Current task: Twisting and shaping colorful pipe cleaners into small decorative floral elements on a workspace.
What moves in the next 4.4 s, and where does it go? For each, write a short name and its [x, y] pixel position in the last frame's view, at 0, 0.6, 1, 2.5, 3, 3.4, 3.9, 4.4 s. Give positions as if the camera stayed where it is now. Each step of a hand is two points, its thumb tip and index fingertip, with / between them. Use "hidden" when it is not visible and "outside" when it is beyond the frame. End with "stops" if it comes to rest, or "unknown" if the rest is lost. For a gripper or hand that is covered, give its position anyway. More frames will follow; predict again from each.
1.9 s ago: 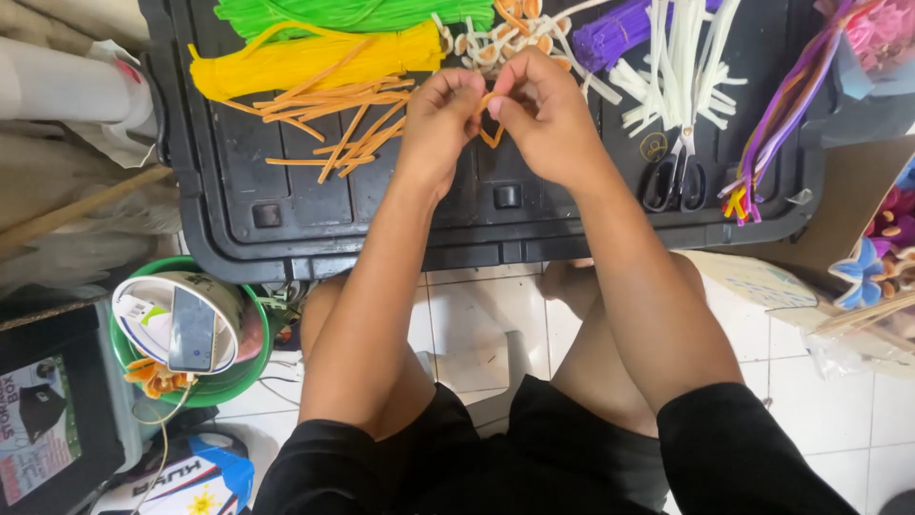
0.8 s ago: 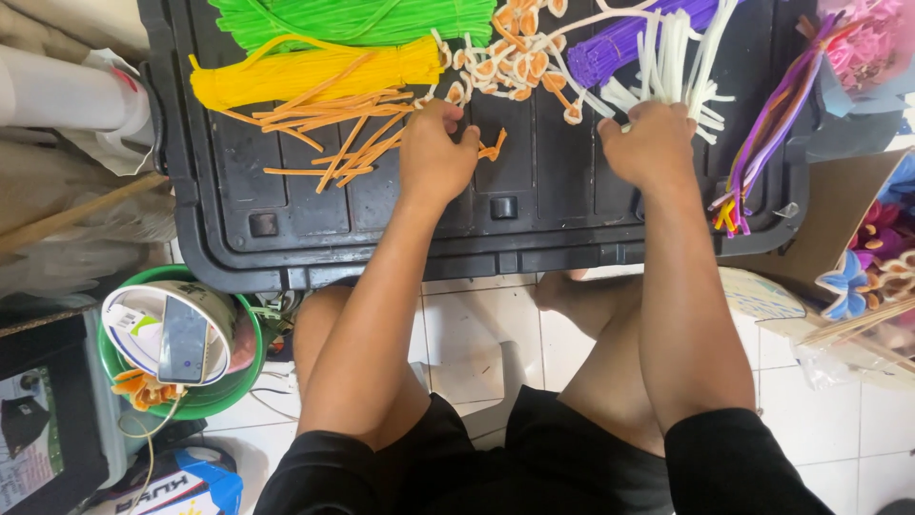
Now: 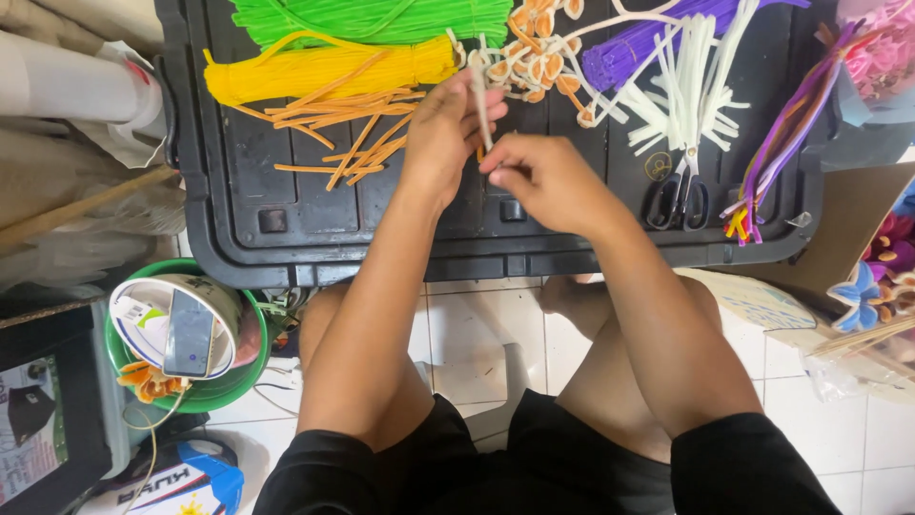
short white pipe cleaner: [482, 109] [453, 133] [438, 126] [501, 104] [489, 122] [497, 92] [484, 95] [477, 100]
left hand: [455, 86]/[479, 74] [419, 68]/[439, 51] [400, 69]/[412, 50] [496, 108]/[506, 130] [510, 123]/[506, 110] [498, 103]/[508, 107] [483, 86]/[496, 94] [472, 83]/[486, 81]
right hand: [496, 175]/[485, 175] [499, 158]/[490, 140] [483, 154]/[482, 160] [512, 103]/[504, 103] [524, 117]/[525, 125] [518, 104]/[524, 91] [495, 128]/[497, 129] [489, 132]/[488, 157]

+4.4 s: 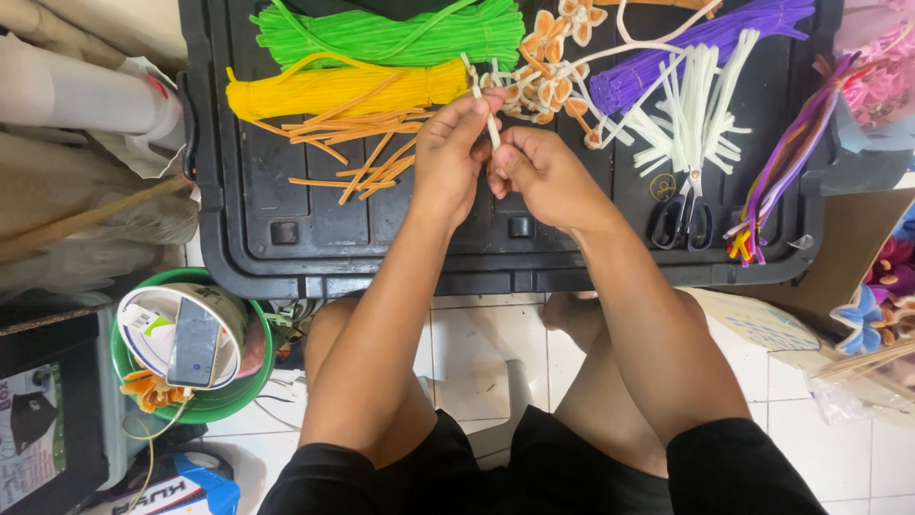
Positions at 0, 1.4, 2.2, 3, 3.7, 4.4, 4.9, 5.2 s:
short orange pipe cleaner: hidden [503, 165] [518, 158] [512, 166] [503, 139] [538, 149] [537, 149] hidden
short white pipe cleaner: [489, 120] [547, 109] [527, 125] [483, 122] [502, 145] [534, 151] [522, 135] [521, 150]
left hand: [484, 105]/[498, 103] [479, 173]/[493, 159] [512, 143]/[514, 127] [485, 132]/[497, 140] [495, 151]/[498, 161] [532, 149]/[534, 142] [523, 141]/[532, 147] [521, 163]/[533, 178]
right hand: [499, 151]/[499, 174] [546, 117]/[547, 120] [536, 128]/[540, 130] [509, 190]/[526, 191] [540, 131]/[538, 135] [532, 155]/[534, 168] [534, 131]/[532, 130] [537, 133]/[534, 122]

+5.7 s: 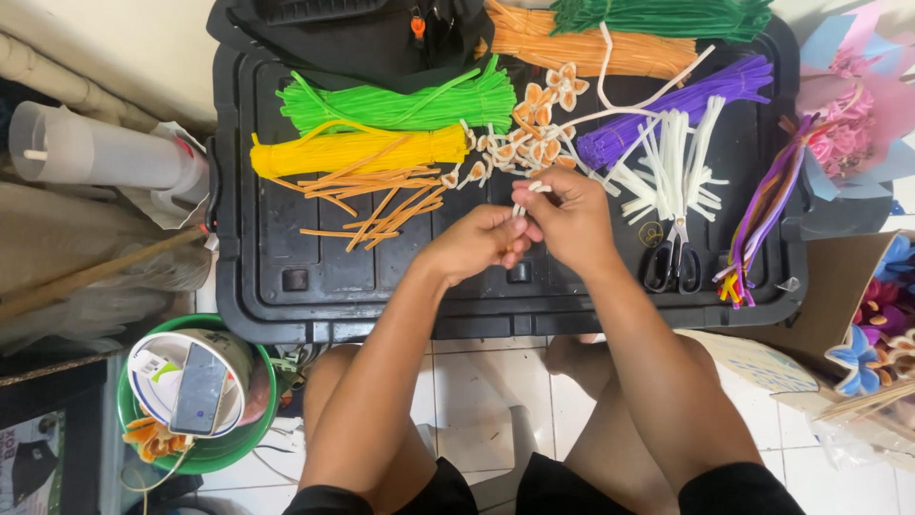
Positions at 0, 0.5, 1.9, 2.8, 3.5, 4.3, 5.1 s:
short white pipe cleaner: [525, 202] [526, 184] [541, 181] [502, 212] [523, 229] [518, 205] [527, 247]
left hand: [525, 220]/[530, 240] [520, 202]/[525, 224] [518, 197]/[523, 224] [499, 232]/[508, 243] [501, 232]/[509, 243] [502, 216]/[500, 222] [510, 248]/[510, 262]
right hand: [510, 196]/[512, 198] [519, 178]/[499, 187] [535, 183]/[529, 214] [512, 215]/[503, 208] [517, 228]/[510, 235] [513, 219]/[509, 222] [517, 243]/[513, 258]

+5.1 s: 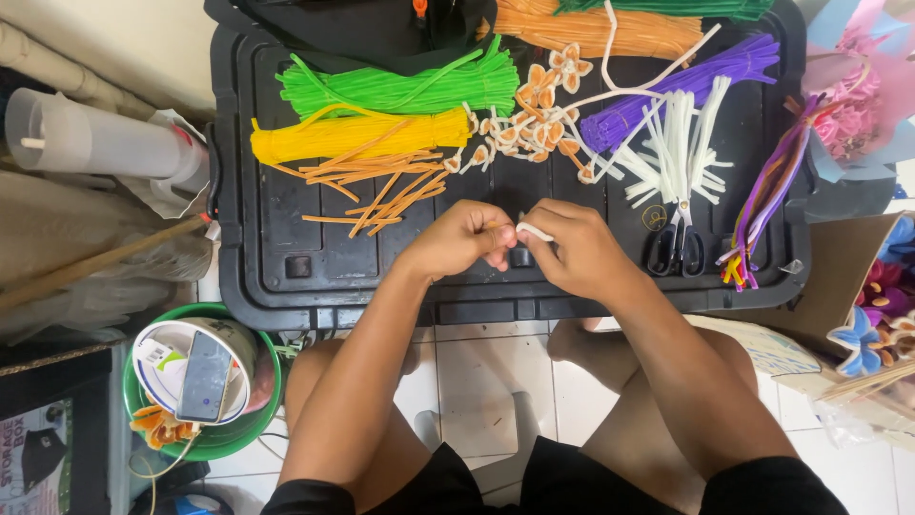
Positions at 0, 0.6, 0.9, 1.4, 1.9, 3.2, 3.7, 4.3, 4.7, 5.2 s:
short orange pipe cleaner: hidden hidden [517, 219] [536, 239] [531, 238] [517, 207] [524, 239] [517, 225] [511, 227] [511, 212]
short white pipe cleaner: [532, 230] [519, 188] [507, 193] [525, 230] [532, 210] [494, 179] [523, 194] [519, 183] [522, 188] [516, 173]
left hand: [515, 233]/[515, 247] [522, 213]/[518, 205] [506, 193]/[506, 194] [521, 238]/[528, 230] [524, 229]/[528, 226] [513, 190]/[517, 199] [525, 220]/[525, 229] [514, 209]/[517, 217] [509, 209]/[519, 212] [508, 192]/[512, 200]
right hand: [523, 226]/[519, 242] [529, 202]/[528, 219] [534, 200]/[532, 216] [535, 222]/[530, 229] [528, 205]/[530, 195] [532, 189]/[525, 198] [533, 190]/[533, 197] [532, 190]/[527, 198] [519, 200]/[508, 195] [524, 188]/[515, 184]

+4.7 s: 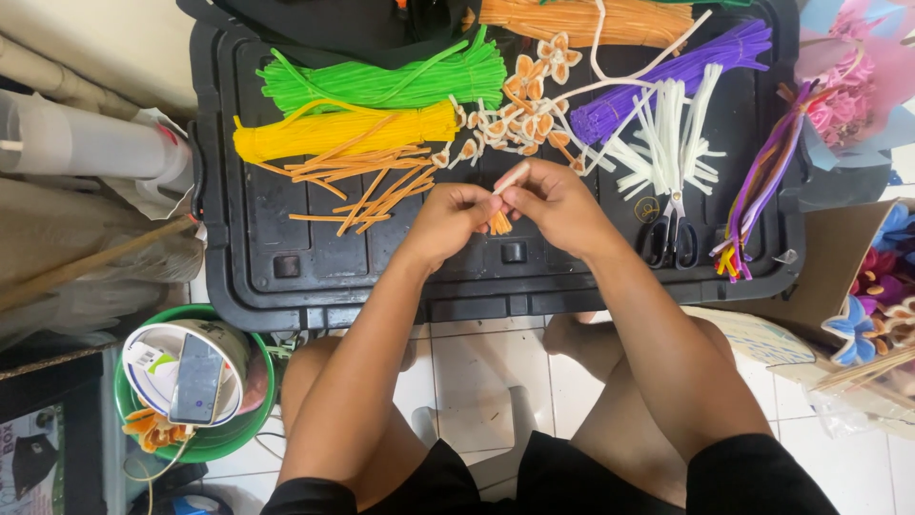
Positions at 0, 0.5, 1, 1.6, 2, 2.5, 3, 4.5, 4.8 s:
short orange pipe cleaner: [499, 220] [499, 205] [505, 210] [484, 178] [489, 176] [477, 170] [479, 165] [486, 186] [483, 189]
short white pipe cleaner: [509, 180] [503, 165] [509, 170] [473, 152] [476, 153] [460, 151] [462, 151] [479, 162] [478, 161]
left hand: [497, 203]/[507, 205] [495, 184]/[500, 192] [499, 193]/[504, 198] [472, 170]/[478, 176] [482, 175]/[488, 179] [470, 168]/[478, 177] [475, 172]/[483, 179] stops
right hand: [506, 193]/[495, 188] [511, 180]/[502, 177] [523, 169]/[518, 177] [502, 191]/[491, 196] [510, 175]/[501, 181] [499, 184]/[491, 184] [489, 197]/[488, 192] [494, 180]/[485, 173] [492, 185]/[486, 173]

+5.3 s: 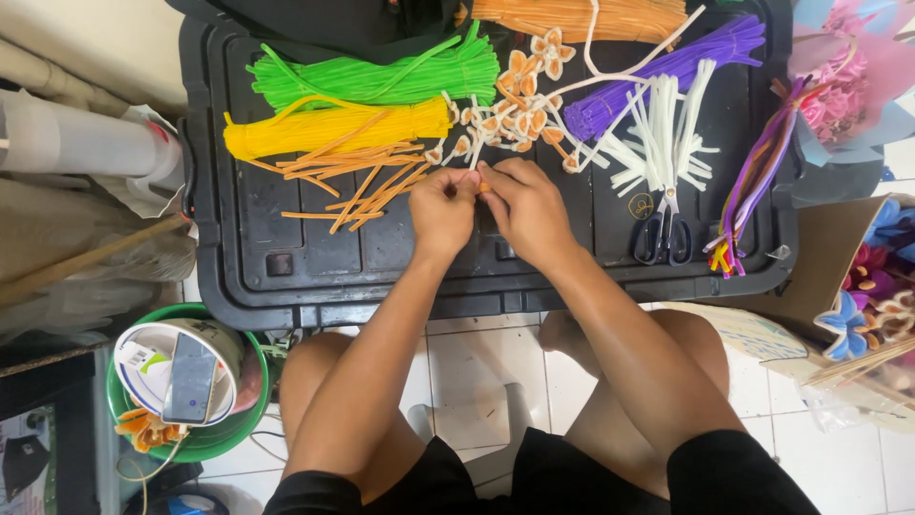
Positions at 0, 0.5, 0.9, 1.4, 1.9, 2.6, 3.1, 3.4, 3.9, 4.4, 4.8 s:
short orange pipe cleaner: [483, 186] [489, 182] [489, 199] [487, 201] [489, 204] [494, 205] [495, 200] [499, 199] [504, 199] [509, 198] [512, 198]
short white pipe cleaner: [475, 159] [481, 159] [491, 176] [498, 176] hidden hidden [478, 206] [487, 208] [499, 220] [512, 184] [516, 171]
left hand: [470, 177]/[475, 177] [479, 180]/[483, 169] [469, 202]/[479, 194] [473, 204]/[483, 197] [476, 208]/[485, 202] [480, 204]/[484, 205] [486, 210]/[491, 199] [481, 217]/[493, 203] [487, 213]/[495, 205] [499, 222]/[499, 183] [519, 237]/[503, 186]
right hand: [486, 190]/[479, 171] [497, 185]/[488, 173] [501, 197]/[492, 191] [495, 198]/[491, 196] [496, 201]/[492, 197] [503, 210]/[497, 202] [505, 201]/[500, 199] [508, 199]/[504, 198] [508, 203]/[503, 202] [515, 200]/[508, 199] [514, 216]/[503, 173]

